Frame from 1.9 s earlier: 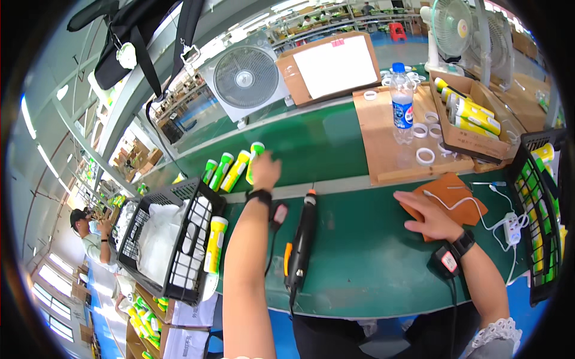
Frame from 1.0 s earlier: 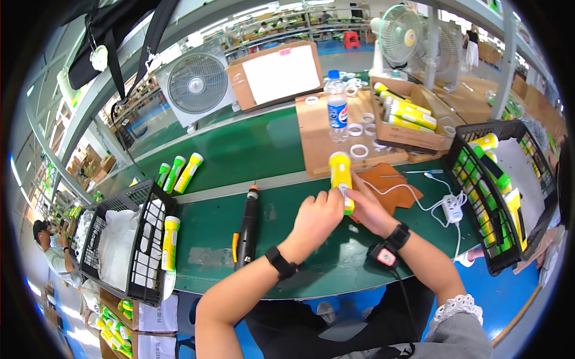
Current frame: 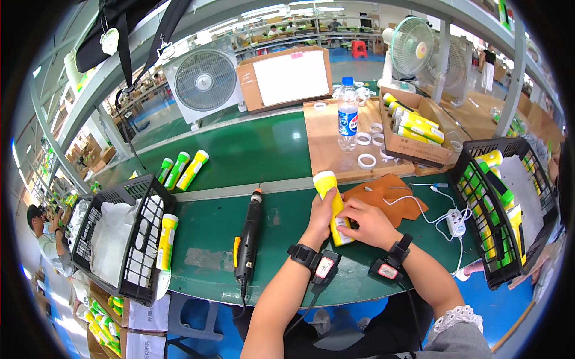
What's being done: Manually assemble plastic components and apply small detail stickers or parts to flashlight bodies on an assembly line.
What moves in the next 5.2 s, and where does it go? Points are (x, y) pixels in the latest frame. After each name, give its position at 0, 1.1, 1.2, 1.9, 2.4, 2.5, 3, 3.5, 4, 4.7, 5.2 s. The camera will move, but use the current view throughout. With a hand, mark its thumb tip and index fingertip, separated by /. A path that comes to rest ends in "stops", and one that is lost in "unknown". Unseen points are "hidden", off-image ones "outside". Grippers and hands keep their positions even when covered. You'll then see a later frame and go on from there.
yellow and green flashlight: (333, 208) (333, 200) (336, 200) (337, 203) (347, 201) (349, 204) (351, 202) (352, 205) (325, 192) (335, 192) (365, 203)
white charging cable: (414, 197) (414, 197) (414, 197) (416, 197) (415, 196) (413, 198) (419, 214) (418, 215) (418, 210) (424, 208) (424, 208)
left hand: (333, 188)/(339, 192) (341, 187)/(332, 173) (343, 188)/(333, 174) (338, 186)/(334, 184) (360, 203)/(333, 172) (355, 198)/(333, 171) (357, 197)/(340, 175) (359, 200)/(343, 176) (311, 180)/(328, 182) (338, 188)/(336, 185) (373, 212)/(359, 186)
right hand: (340, 230)/(342, 219) (354, 236)/(357, 212) (352, 234)/(356, 210) (373, 190)/(375, 184) (370, 185)/(369, 180) (364, 189)/(364, 185) (365, 190)/(368, 192) (363, 192)/(366, 194) (376, 185)/(377, 186) (336, 226)/(346, 199) (361, 191)/(375, 167)

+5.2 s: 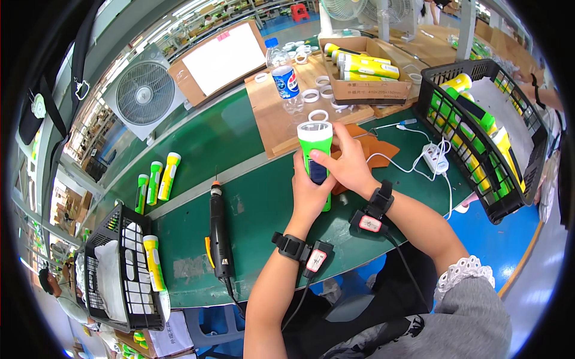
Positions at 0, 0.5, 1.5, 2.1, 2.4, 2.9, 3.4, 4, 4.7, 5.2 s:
yellow and green flashlight: (317, 167) (316, 168) (313, 178) (319, 180) (316, 177) (315, 177) (320, 181) (320, 183) (285, 171) (286, 153)
orange cloth: (361, 154) (361, 154) (337, 164) (343, 170) (344, 174) (346, 174) (346, 171) (343, 170) (335, 127) (330, 130)
left hand: (336, 172)/(312, 149) (336, 170)/(308, 148) (319, 167)/(304, 158) (328, 173)/(310, 158) (332, 176)/(306, 156) (330, 177)/(305, 155) (331, 175)/(310, 159) (328, 175)/(319, 163) (261, 161)/(284, 152) (277, 159)/(271, 143)
right hand: (312, 154)/(323, 123) (334, 135)/(326, 126) (319, 151)/(312, 148) (325, 152)/(316, 135) (322, 152)/(321, 140) (326, 148)/(319, 139) (329, 146)/(316, 139) (318, 158)/(312, 139) (325, 164)/(313, 147) (314, 180)/(316, 156)

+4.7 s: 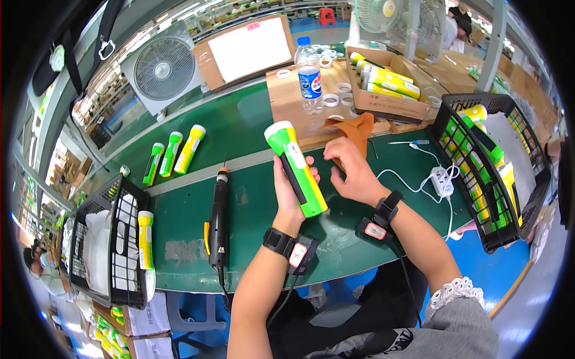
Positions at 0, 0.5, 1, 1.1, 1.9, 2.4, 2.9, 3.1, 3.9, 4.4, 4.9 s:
yellow and green flashlight: (297, 170) (303, 152) (320, 167) (313, 183) (342, 173) stops
yellow and green flashlight: (189, 149) (189, 149) (189, 149) (186, 154) (309, 147) (293, 179) (287, 185) (278, 182) (297, 182) (299, 178) (315, 176)
white charging cable: (393, 172) (393, 172) (393, 172) (393, 172) (393, 172) (393, 172) (393, 172) (393, 172) (416, 186) (398, 172) (395, 176)
left hand: (274, 156)/(298, 151) (292, 156)/(287, 140) (226, 134)/(223, 124) (193, 167)/(183, 153) (279, 158)/(290, 150) (288, 165)/(291, 165) (290, 165)/(291, 171) (276, 158)/(283, 158) (289, 161)/(293, 161) (293, 164)/(295, 161) (331, 182)/(303, 149)
right hand: (337, 169)/(329, 151) (324, 183)/(330, 160) (319, 183)/(319, 164) (312, 193)/(313, 159) (298, 210)/(295, 159) (307, 213)/(300, 188) (306, 217)/(309, 202) (324, 206)/(308, 198) (356, 151)/(358, 151) (350, 163)/(355, 159) (330, 162)/(326, 156)

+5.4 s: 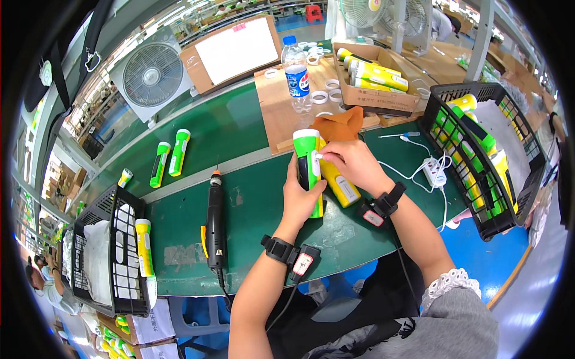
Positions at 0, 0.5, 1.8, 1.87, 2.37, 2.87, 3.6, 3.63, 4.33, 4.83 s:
yellow and green flashlight: (310, 174) (303, 169) (283, 152) (284, 153) (314, 114) (476, 104) (470, 115) (467, 113) (472, 123) (472, 123)
yellow and green flashlight: (179, 153) (179, 153) (179, 153) (179, 153) (179, 153) (179, 153) (186, 143) (181, 139) (275, 168) (263, 192)
left hand: (323, 183)/(296, 152) (315, 180)/(288, 149) (276, 163)/(272, 146) (282, 165)/(273, 148) (301, 170)/(297, 160) (309, 159)/(310, 159) (204, 148)/(199, 157) (205, 141)/(205, 150) (277, 160)/(287, 158) (279, 161)/(286, 168)
right hand: (327, 156)/(326, 153) (328, 155)/(327, 152) (308, 197)/(308, 162) (306, 196)/(308, 160) (328, 146)/(335, 115) (483, 123)/(485, 100) (476, 129)/(477, 112) (474, 125)/(476, 107) (308, 174)/(301, 158) (303, 214)/(292, 191)

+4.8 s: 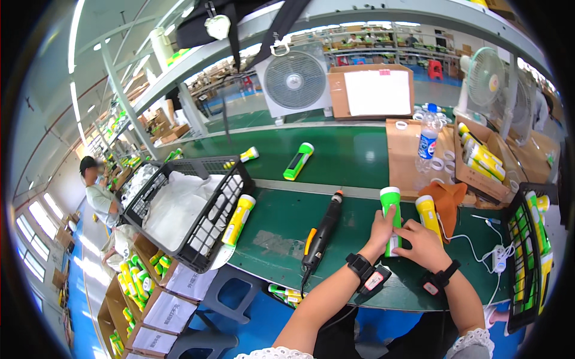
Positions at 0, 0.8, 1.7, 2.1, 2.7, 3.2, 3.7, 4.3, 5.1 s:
yellow and green flashlight: (392, 222) (384, 220) (399, 230) (405, 221) (409, 225) (399, 216) (400, 212) (487, 181) (549, 230)
white charging cable: (466, 237) (466, 237) (471, 244) (468, 231) (469, 237) (477, 245) (466, 235) stops
left hand: (392, 204)/(393, 213) (379, 199)/(385, 206) (399, 210)/(403, 215) (410, 226)/(402, 206) (416, 237)/(404, 202) (402, 212)/(400, 202) (385, 204)/(400, 201) (410, 231)/(415, 222) (308, 170)/(298, 164)
right hand: (397, 253)/(397, 232) (402, 258)/(391, 236) (441, 216)/(440, 207) (432, 213)/(429, 199) (427, 218)/(428, 215) (452, 203)/(452, 199) (409, 245)/(404, 232) (476, 218)/(497, 192) (543, 247)/(552, 234)

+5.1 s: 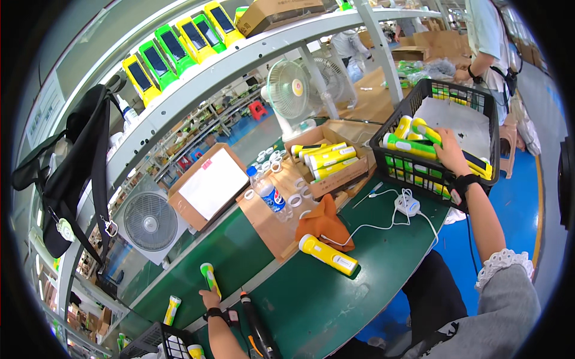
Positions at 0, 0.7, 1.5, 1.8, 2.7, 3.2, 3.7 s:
yellow and green flashlight: (212, 283) (273, 263) (300, 267) (307, 270) (304, 267) (311, 265) (317, 258)
left hand: (219, 283)/(209, 285) (258, 260)/(274, 252) (293, 256)/(296, 256) (300, 256)/(303, 258) (295, 255)/(298, 252) (305, 255)/(304, 249) (329, 257)/(298, 244)
right hand: (440, 147)/(439, 132) (340, 253)/(328, 241) (332, 282)/(311, 269) (332, 285)/(318, 272) (323, 264)/(311, 244) (332, 227)/(326, 223) (322, 243)/(318, 240)

